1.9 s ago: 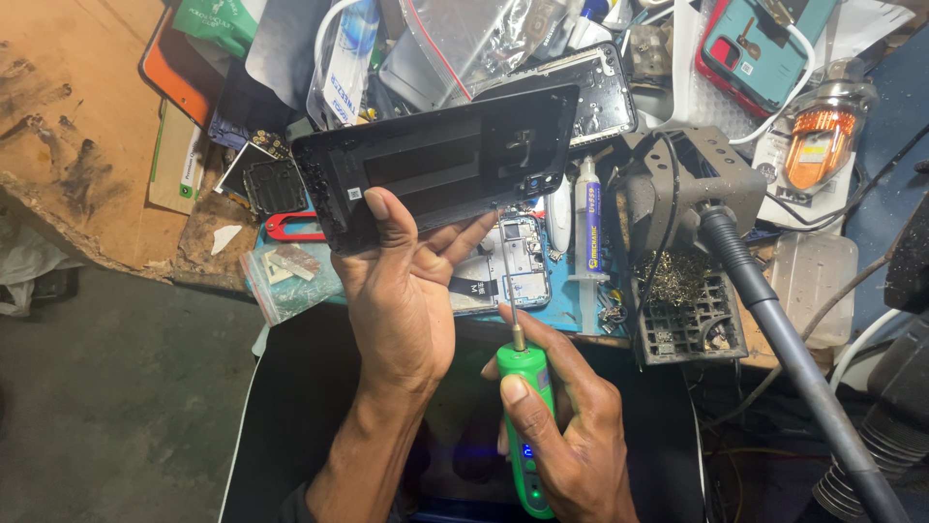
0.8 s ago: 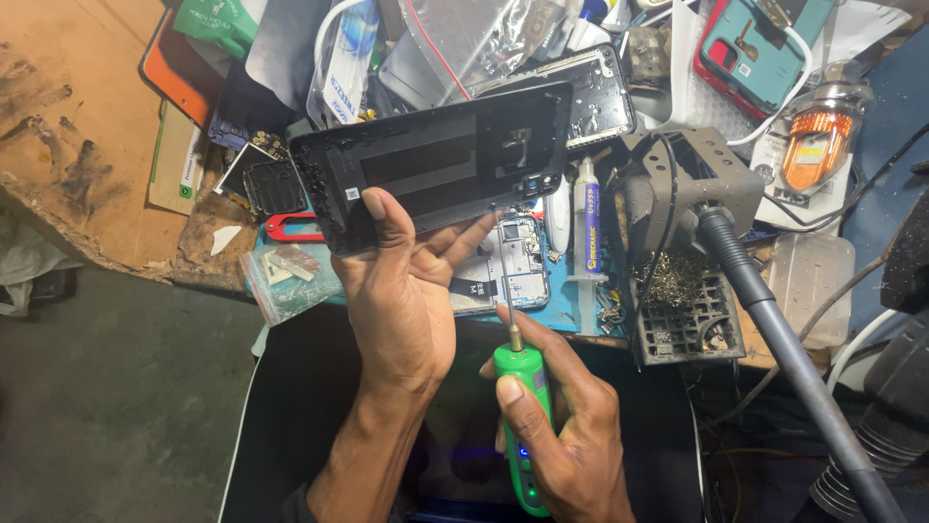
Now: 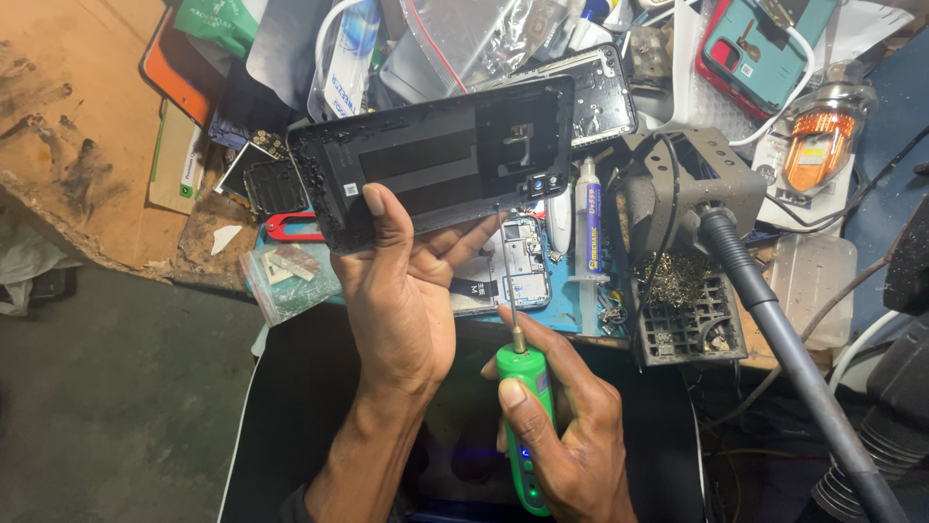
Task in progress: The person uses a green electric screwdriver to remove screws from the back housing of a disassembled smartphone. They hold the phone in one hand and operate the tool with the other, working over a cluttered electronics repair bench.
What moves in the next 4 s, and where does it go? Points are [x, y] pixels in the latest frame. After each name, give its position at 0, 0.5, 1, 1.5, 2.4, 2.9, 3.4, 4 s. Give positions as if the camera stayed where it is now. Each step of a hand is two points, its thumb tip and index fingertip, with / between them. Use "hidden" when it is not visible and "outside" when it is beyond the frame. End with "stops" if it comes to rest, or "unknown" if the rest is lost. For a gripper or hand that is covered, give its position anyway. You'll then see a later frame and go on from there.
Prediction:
black phone back housing: [434, 161] [443, 166] [461, 184] [486, 234] [499, 251] [491, 260] stops
green electric screwdriver: [525, 401] [528, 400] [542, 401] [553, 409] [535, 407] [529, 410] [523, 411] [521, 410]
left hand: [377, 196]/[404, 167] [380, 190]/[399, 154] [412, 185]/[388, 157] [466, 221]/[411, 133] [510, 219]/[504, 200] [514, 219]/[530, 220] [491, 213]/[509, 215] [462, 203]/[489, 206]
right hand: [503, 386]/[509, 311] [508, 387]/[511, 310] [528, 400]/[532, 312] [555, 428]/[545, 317] [528, 412]/[521, 318] [515, 416]/[514, 328] [512, 419]/[509, 331] [504, 414]/[503, 327]

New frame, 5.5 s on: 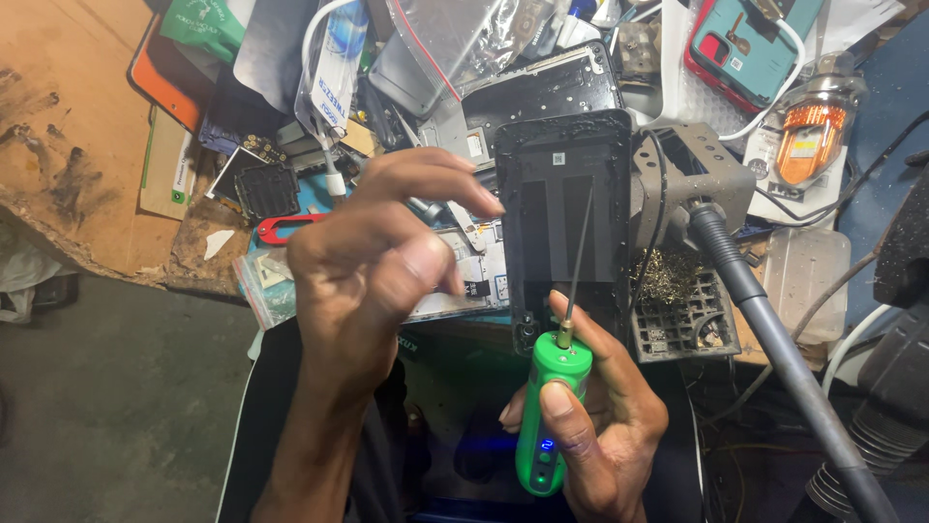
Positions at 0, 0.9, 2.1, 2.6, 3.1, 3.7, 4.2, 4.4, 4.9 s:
black phone back housing: [566, 232] [481, 252] [447, 152] [446, 160] [449, 160] [442, 158] [439, 158] [443, 158] [449, 159]
green electric screwdriver: [555, 389] [529, 402] [505, 407] [498, 415] [503, 412] [504, 412] [499, 415] stops
left hand: [449, 252]/[453, 281] [470, 211]/[442, 157] [353, 174]/[373, 129] [362, 176]/[389, 128] [365, 179]/[390, 134] stops
right hand: [551, 390]/[563, 302] [525, 399]/[514, 316] [487, 393]/[477, 322] [470, 413]/[464, 329] [477, 407]/[473, 328] [477, 406]/[473, 327] [469, 411]/[465, 333] [476, 413]/[472, 334] [470, 418]/[465, 335]

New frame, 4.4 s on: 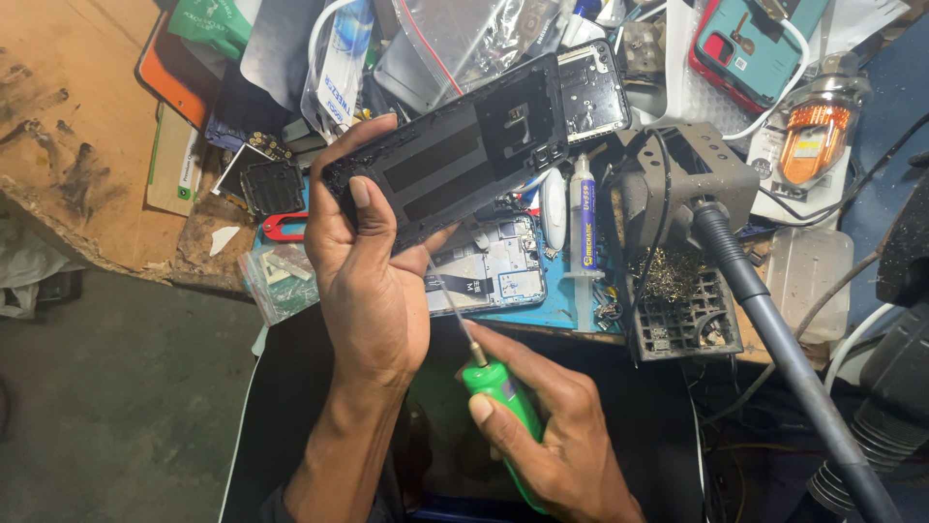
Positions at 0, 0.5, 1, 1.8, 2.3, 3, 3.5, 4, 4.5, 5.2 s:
black phone back housing: [446, 154] [452, 154] [464, 154] [473, 165] [472, 164] [465, 151] [468, 154] [482, 157] [484, 156] [495, 163]
left hand: [360, 176]/[383, 125] [361, 176]/[388, 126] [364, 176]/[399, 124] [377, 179]/[410, 131] [377, 180]/[414, 130] [367, 180]/[397, 125] [367, 179]/[397, 122] [375, 180]/[409, 127] [363, 179]/[408, 126] [360, 181]/[430, 133]

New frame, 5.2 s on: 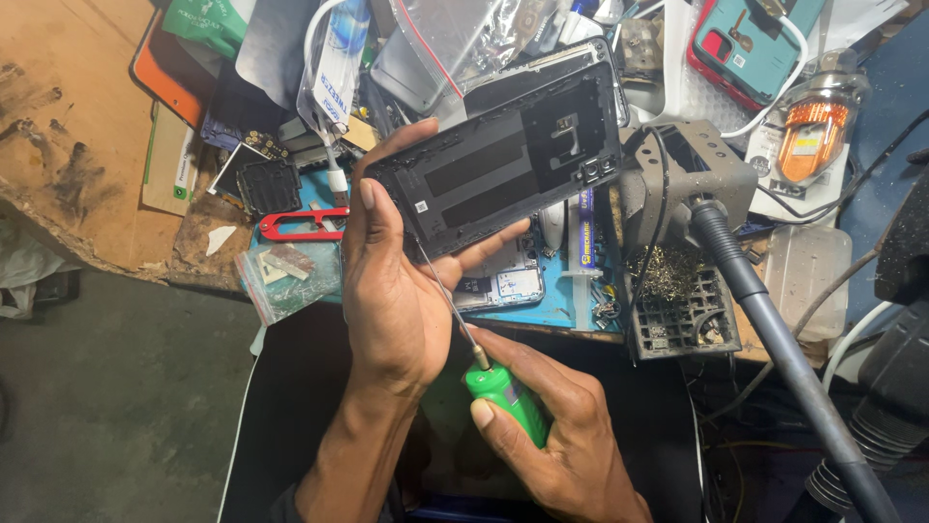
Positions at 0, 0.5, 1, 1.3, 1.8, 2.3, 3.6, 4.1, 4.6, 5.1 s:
black phone back housing: [495, 161] [494, 160] [501, 161] [507, 164] [499, 156] [459, 172] [389, 116] [374, 115] [372, 114] [365, 110]
left hand: [359, 180]/[429, 131] [358, 178]/[425, 130] [367, 180]/[432, 132] [371, 182]/[436, 136] [376, 186]/[426, 138] [365, 170]/[375, 166] [339, 164]/[427, 104] [323, 168]/[422, 110] [318, 166]/[420, 113] [310, 165]/[413, 118]
right hand: [476, 412]/[476, 331] [480, 413]/[476, 330] [480, 411]/[478, 330] [475, 414]/[474, 331] [482, 413]/[478, 331] [489, 402]/[483, 324] [499, 387]/[507, 295] [507, 386]/[480, 331] [500, 389]/[480, 370] [505, 385]/[481, 368]

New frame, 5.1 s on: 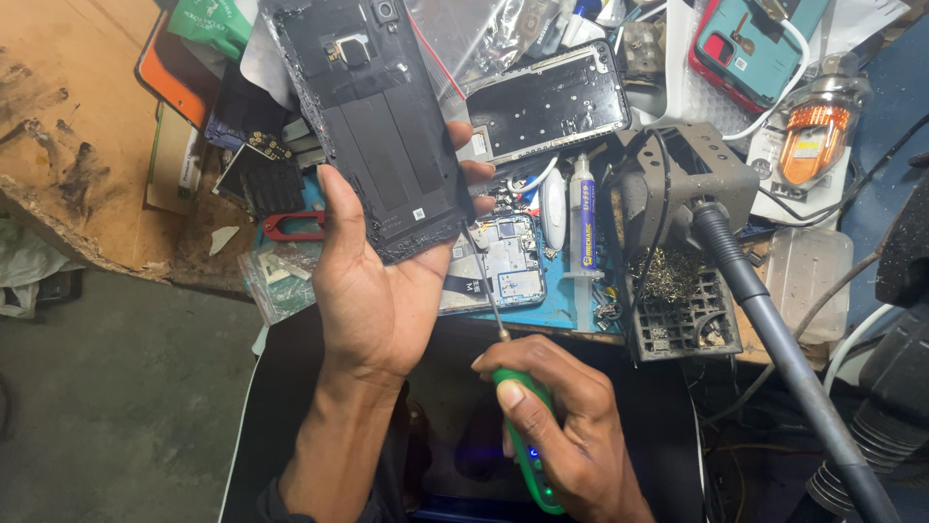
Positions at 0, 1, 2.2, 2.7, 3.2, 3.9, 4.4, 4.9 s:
green electric screwdriver: [523, 407] [514, 414] stops
left hand: [314, 167]/[415, 121] [317, 167]/[424, 125] [320, 171]/[427, 126] [316, 170]/[427, 126] [314, 170]/[424, 124] [321, 172]/[436, 127] stops
right hand: [505, 386]/[481, 370] [489, 400]/[467, 382] [488, 404]/[467, 383] [489, 400]/[467, 382] [481, 413]/[460, 392] [482, 412]/[464, 384] [475, 424]/[458, 391] [480, 412]/[462, 385]

